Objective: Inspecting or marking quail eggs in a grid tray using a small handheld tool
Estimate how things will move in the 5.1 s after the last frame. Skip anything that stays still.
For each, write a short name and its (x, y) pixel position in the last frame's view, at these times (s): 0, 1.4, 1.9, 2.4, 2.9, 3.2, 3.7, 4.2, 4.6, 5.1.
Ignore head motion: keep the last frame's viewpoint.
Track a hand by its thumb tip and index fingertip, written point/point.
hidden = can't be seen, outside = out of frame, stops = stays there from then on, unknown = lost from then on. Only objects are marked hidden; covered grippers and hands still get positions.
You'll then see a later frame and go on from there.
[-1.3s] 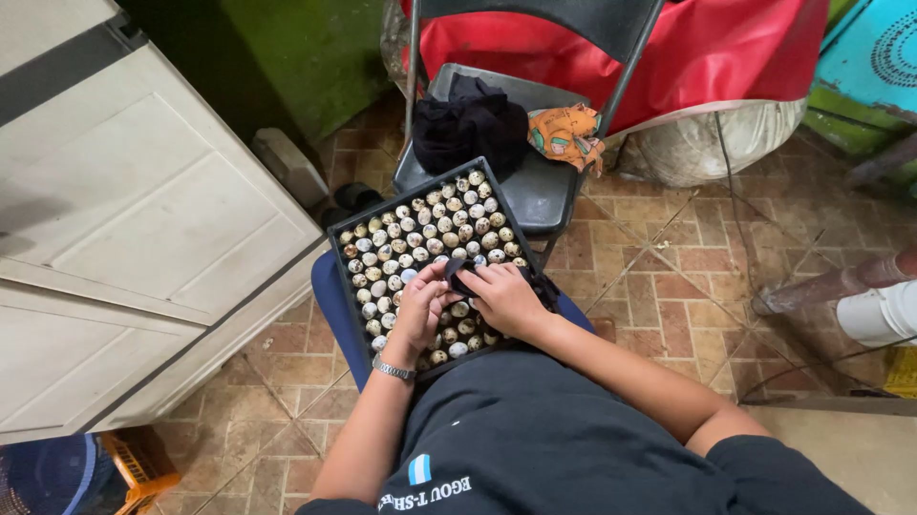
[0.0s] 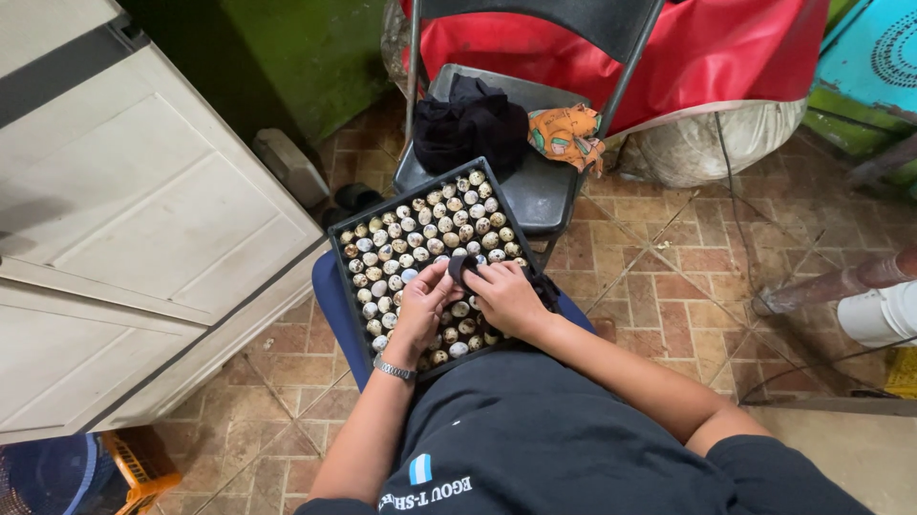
left hand: (453, 273)/(455, 259) (448, 270)/(452, 257) (459, 279)/(461, 259) (456, 277)/(458, 254) (461, 280)/(460, 256) (463, 285)/(460, 256) (462, 287)/(461, 256) (462, 288)/(461, 257) (462, 289)/(461, 257) (457, 278)/(457, 254)
right hand: (476, 295)/(462, 273) (475, 295)/(464, 278) (477, 296)/(460, 276) (473, 292)/(460, 291) (472, 291)/(461, 293) (474, 292)/(463, 294) (475, 292)/(463, 293) (477, 295)/(464, 291) (477, 295)/(463, 290) (478, 289)/(463, 270)

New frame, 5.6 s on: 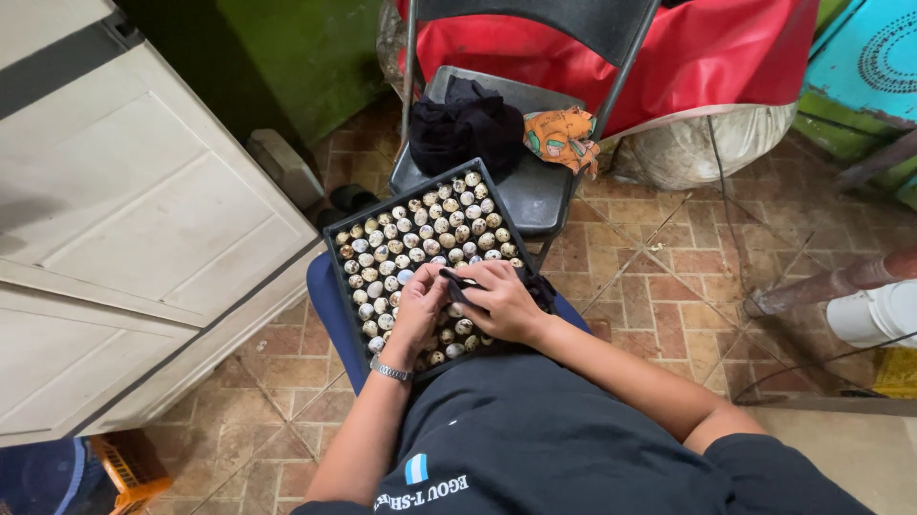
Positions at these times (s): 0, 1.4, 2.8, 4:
left hand: (443, 274)/(446, 274) (464, 286)/(467, 280) (453, 285)/(455, 256) (448, 273)/(459, 267)
right hand: (455, 304)/(464, 299) (448, 309)/(464, 298) (475, 286)/(481, 291) (473, 286)/(478, 292)

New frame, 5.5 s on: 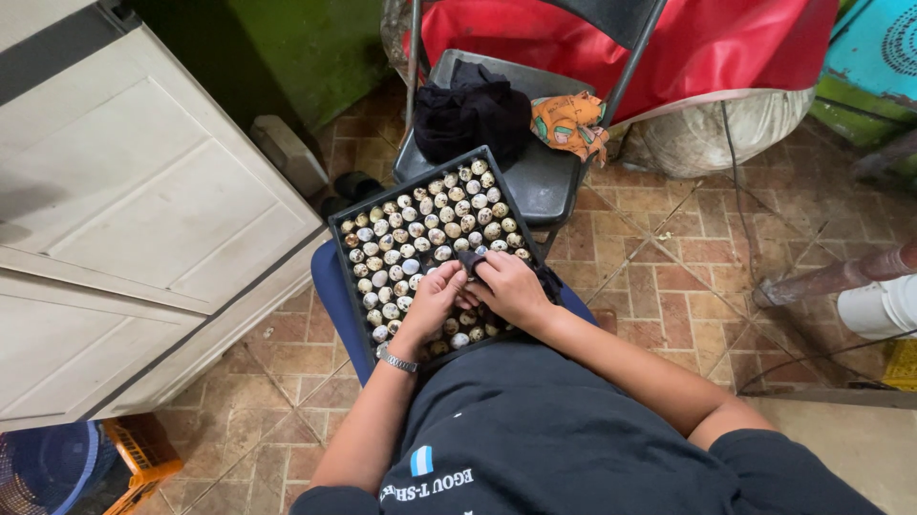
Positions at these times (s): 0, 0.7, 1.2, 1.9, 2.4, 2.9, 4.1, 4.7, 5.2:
left hand: (466, 272)/(475, 266) (460, 267)/(467, 256) stops

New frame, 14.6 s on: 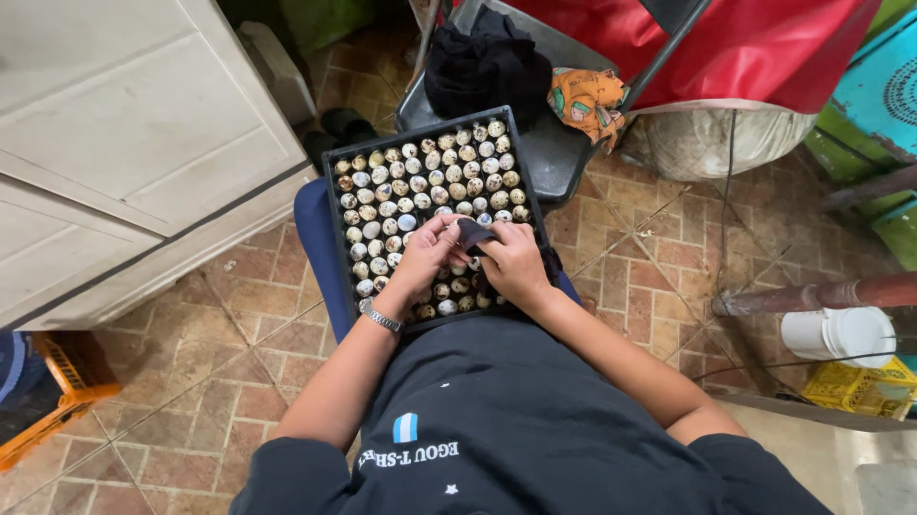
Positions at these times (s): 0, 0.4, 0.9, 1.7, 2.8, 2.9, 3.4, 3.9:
left hand: (457, 224)/(466, 216) (464, 234)/(469, 224) (460, 232)/(465, 220) (470, 244)/(469, 214) stops

